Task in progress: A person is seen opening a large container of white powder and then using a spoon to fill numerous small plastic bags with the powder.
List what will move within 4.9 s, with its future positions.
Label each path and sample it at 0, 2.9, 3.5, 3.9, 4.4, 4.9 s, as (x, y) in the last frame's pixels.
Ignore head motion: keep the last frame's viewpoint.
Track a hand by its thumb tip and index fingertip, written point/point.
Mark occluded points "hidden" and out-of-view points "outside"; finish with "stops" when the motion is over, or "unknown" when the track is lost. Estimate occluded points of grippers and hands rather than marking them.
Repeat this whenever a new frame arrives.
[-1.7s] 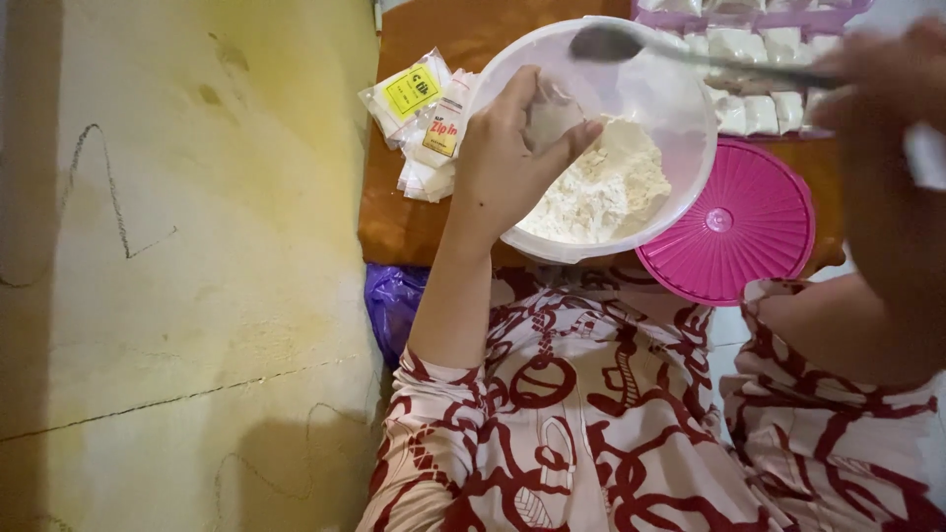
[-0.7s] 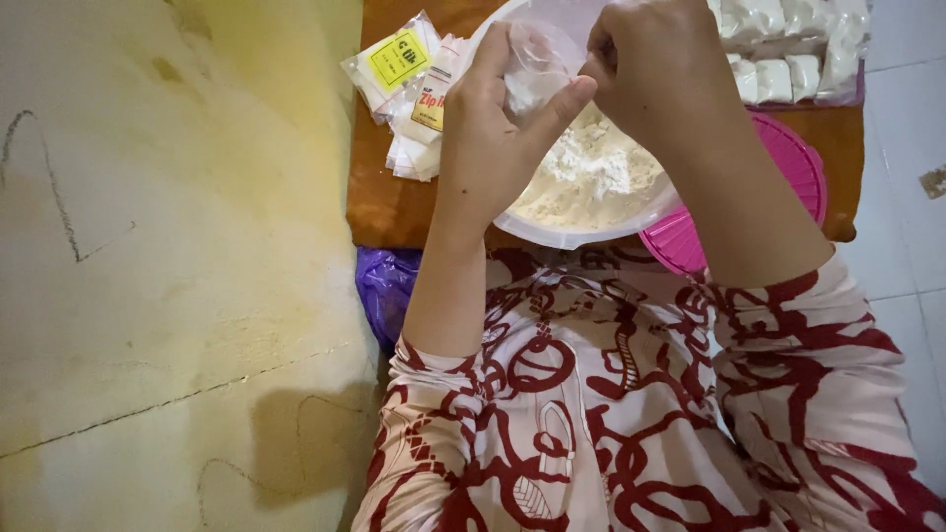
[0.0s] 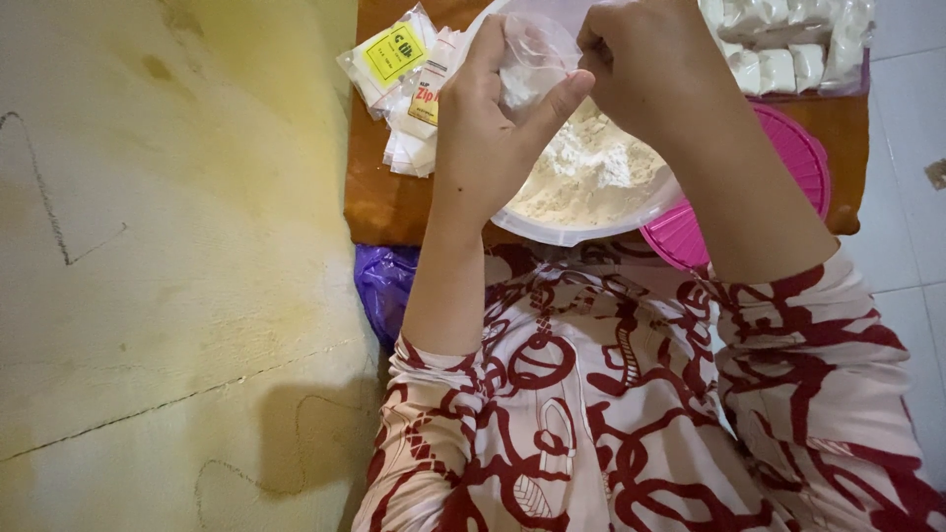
small clear plastic bag: (534, 65) (548, 76) (515, 60) stops

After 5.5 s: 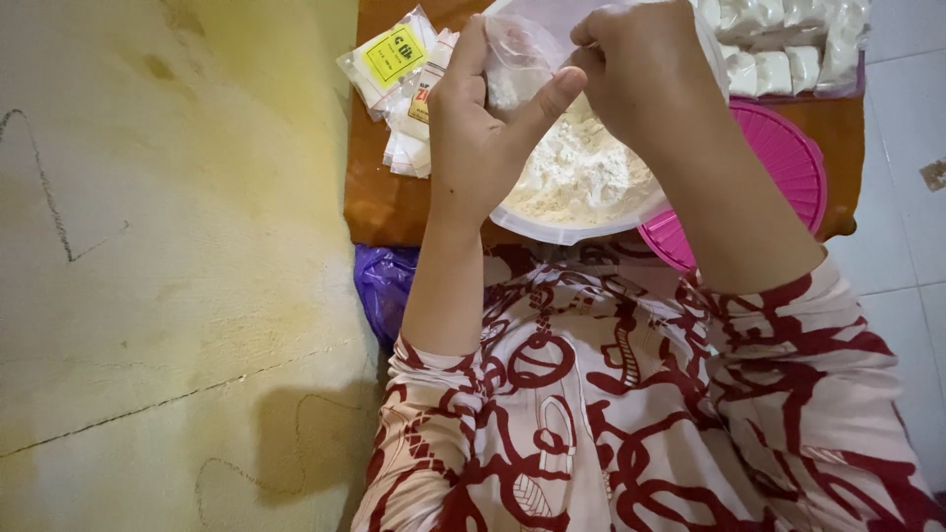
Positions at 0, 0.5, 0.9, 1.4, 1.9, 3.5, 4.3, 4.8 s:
long metal spoon: hidden (577, 57) (578, 54) (588, 56) hidden outside outside hidden
small clear plastic bag: (517, 65) (520, 65) (519, 64) (518, 63) (519, 65) (559, 82) (531, 59) (498, 47)
left hand: (581, 82)/(536, 53) (580, 80)/(535, 60) (582, 80)/(535, 58) (578, 80)/(535, 52) (578, 79)/(533, 57) (606, 103)/(553, 73) (590, 78)/(542, 51) (548, 62)/(518, 35)
right hand: (589, 53)/(583, 36) (602, 44)/(594, 40) (603, 40)/(592, 28) (609, 37)/(612, 21) (585, 58)/(590, 50) outside outside (585, 21)/(593, 30)

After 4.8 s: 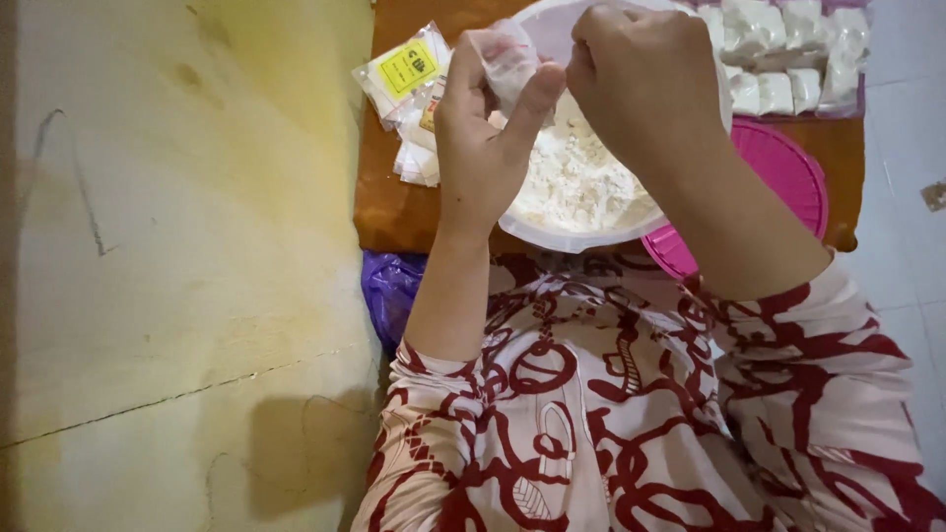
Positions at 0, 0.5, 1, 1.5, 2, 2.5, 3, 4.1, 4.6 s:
long metal spoon: hidden hidden hidden hidden (576, 74) (575, 74) (575, 74) outside (741, 14)
small clear plastic bag: (508, 65) (511, 77) (511, 80) (510, 81) (508, 81) (507, 81) (510, 81) (543, 89) (558, 100)
left hand: (556, 80)/(527, 54) (564, 86)/(522, 65) (560, 84)/(520, 71) (560, 85)/(524, 74) (560, 84)/(520, 75) (557, 84)/(518, 73) (561, 85)/(522, 73) (599, 103)/(550, 87) (611, 118)/(558, 102)
right hand: (591, 41)/(599, 49) (587, 73)/(600, 78) (579, 72)/(582, 80) (581, 69)/(592, 81) (593, 59)/(589, 53) (587, 61)/(591, 64) (583, 60)/(591, 68) outside outside

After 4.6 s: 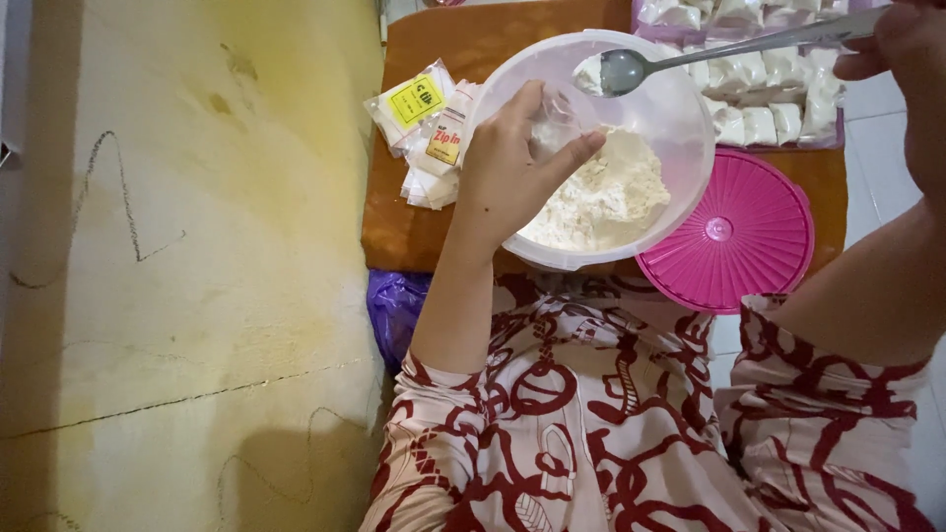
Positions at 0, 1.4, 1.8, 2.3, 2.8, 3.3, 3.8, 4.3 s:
long metal spoon: (724, 50) hidden hidden (570, 99) (567, 105) (565, 110) (566, 100) (570, 92)
small clear plastic bag: (559, 124) (535, 111) (527, 111) stops
left hand: (608, 142)/(558, 126) (589, 134)/(547, 104) (581, 129)/(541, 102) (581, 124)/(538, 104) stops
right hand: (901, 15)/(862, 3) (592, 67)/(605, 75) (588, 73)/(595, 75) (595, 65)/(598, 70) (576, 114)/(585, 106) (573, 96)/(585, 99) (587, 76)/(586, 71) (596, 68)/(594, 55)

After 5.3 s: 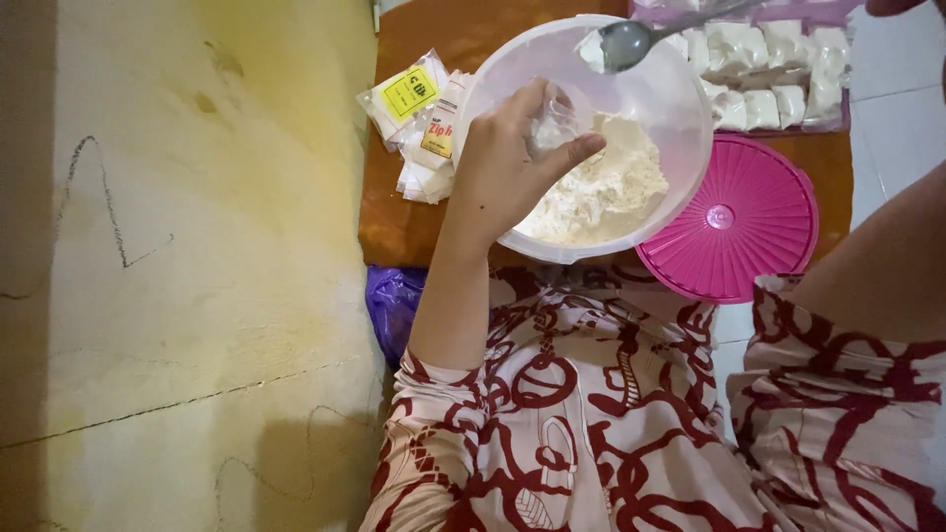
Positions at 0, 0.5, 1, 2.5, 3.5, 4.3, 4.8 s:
long metal spoon: (653, 76) (696, 74) hidden (588, 77) (584, 93) (617, 28) (631, 39)
small clear plastic bag: (557, 121) (559, 120) (547, 109) (529, 100) (531, 105) (541, 102) (543, 111)
left hand: (609, 146)/(565, 119) (611, 147)/(551, 89) (606, 128)/(552, 109) (586, 117)/(546, 91) (587, 120)/(550, 94) (594, 119)/(556, 98) (600, 129)/(554, 107)

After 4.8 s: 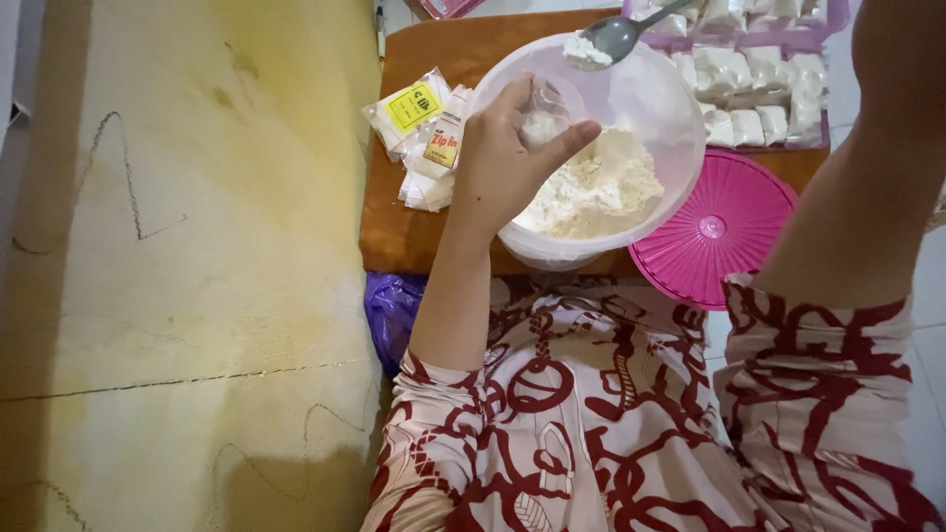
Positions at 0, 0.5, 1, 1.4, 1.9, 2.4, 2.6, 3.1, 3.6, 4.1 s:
long metal spoon: (627, 51) (649, 61) (668, 67) (619, 74) (565, 84) hidden hidden hidden hidden (572, 96)
small clear plastic bag: (545, 115) (548, 118) (542, 109) (525, 96) (518, 100) (523, 103) stops
left hand: (600, 131)/(555, 113) (606, 137)/(553, 108) (592, 127)/(553, 96) (577, 110)/(538, 92) (573, 110)/(534, 93) (579, 116)/(537, 94) stops

